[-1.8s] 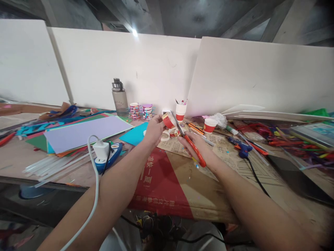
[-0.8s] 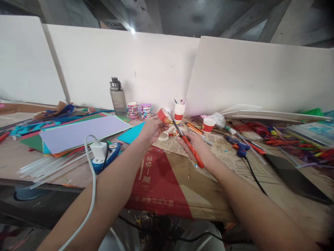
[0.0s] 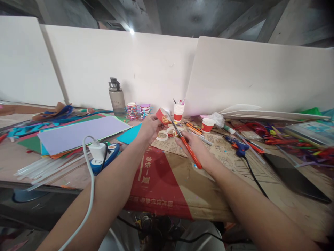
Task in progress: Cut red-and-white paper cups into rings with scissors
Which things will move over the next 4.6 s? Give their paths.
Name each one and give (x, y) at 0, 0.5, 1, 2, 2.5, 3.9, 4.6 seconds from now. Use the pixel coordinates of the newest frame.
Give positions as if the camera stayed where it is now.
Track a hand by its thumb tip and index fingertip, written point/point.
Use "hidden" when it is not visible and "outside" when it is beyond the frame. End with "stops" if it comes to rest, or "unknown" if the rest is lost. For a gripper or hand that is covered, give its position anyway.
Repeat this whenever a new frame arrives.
left hand: (173, 120)/(166, 120) (169, 115)/(164, 116) (171, 119)/(166, 119) (171, 118)/(163, 119) (166, 113)/(162, 116) (172, 117)/(165, 119) (168, 114)/(161, 116)

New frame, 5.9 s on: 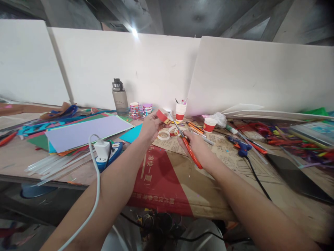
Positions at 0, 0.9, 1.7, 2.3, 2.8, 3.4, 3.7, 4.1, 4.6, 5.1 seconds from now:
red-and-yellow handled scissors: (185, 139) (185, 139) (184, 139) (185, 139) (186, 139) (186, 139) (190, 137) (196, 133) (197, 134) (196, 138)
red-and-white paper cup ring: (163, 116) (164, 116) (164, 117) (165, 117) (165, 118) (162, 117) (170, 121) (180, 126) (185, 129) (191, 128)
left hand: (174, 115)/(166, 117) (174, 116)/(166, 117) (173, 115)/(164, 119) (173, 114)/(165, 117) (176, 118)/(165, 120) (170, 118)/(168, 118) (171, 117)/(165, 119) (183, 128)/(175, 126) (187, 126)/(184, 123) (186, 126)/(183, 124)

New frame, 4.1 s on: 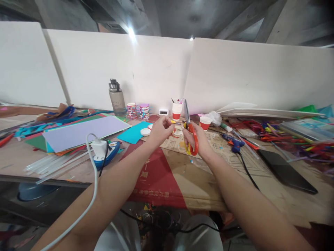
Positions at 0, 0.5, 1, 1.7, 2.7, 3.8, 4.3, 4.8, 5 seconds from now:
red-and-yellow handled scissors: (190, 131) (191, 132) (190, 136) (185, 142) (180, 136) (178, 136) stops
red-and-white paper cup ring: (175, 125) (180, 128) (185, 126) (179, 131) (160, 117) stops
left hand: (177, 126)/(170, 125) (180, 125)/(178, 121) (180, 125)/(177, 123) (177, 126)/(181, 124) (165, 111)/(159, 114) (164, 112)/(160, 114) (161, 115)/(160, 113) (165, 115)/(162, 114) (165, 114)/(162, 114)
right hand: (178, 129)/(185, 129) (182, 132)/(186, 130) (179, 131)/(184, 133) (171, 137)/(177, 139) (173, 135)/(176, 137) (171, 138)/(175, 141) stops

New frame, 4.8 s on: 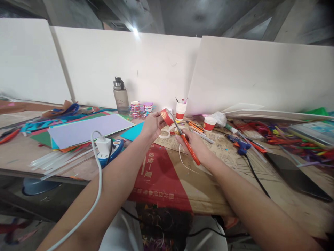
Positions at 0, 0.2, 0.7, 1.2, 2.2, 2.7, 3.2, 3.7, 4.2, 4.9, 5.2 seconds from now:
right hand: (175, 136)/(177, 139) (176, 136)/(179, 140) (177, 136)/(179, 140) (176, 136)/(179, 139) (178, 137)/(180, 139) (178, 137)/(178, 138) (180, 136)/(178, 134) (181, 137)/(180, 136) (179, 136)/(179, 130) (181, 135)/(180, 134) (181, 137)/(180, 129)

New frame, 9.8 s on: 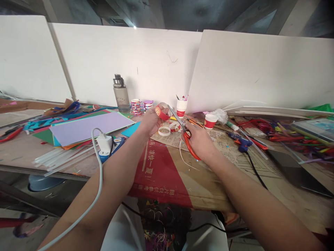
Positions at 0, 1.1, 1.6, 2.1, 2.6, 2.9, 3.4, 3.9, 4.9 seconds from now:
red-and-yellow handled scissors: (185, 132) (190, 130) (203, 128) (206, 129) (199, 132) (208, 137) (214, 135) stops
red-and-white paper cup ring: (162, 112) (163, 113) (177, 122) (179, 120) (165, 117) (162, 117) (166, 119) (169, 119) (173, 124)
left hand: (173, 108)/(164, 113) (169, 111)/(165, 112) (181, 120)/(173, 119) (180, 117)/(176, 116) (162, 114)/(161, 116) (160, 115)/(159, 115) (165, 116)/(162, 116) (163, 115)/(164, 119) (174, 117)/(171, 120)
right hand: (184, 133)/(183, 128) (183, 129)/(184, 133) (184, 121)/(192, 123) (187, 121)/(193, 125) (196, 134)/(196, 133) (204, 137)/(204, 136) (181, 143)/(178, 144) (182, 145)/(176, 147) (188, 121)/(186, 128)

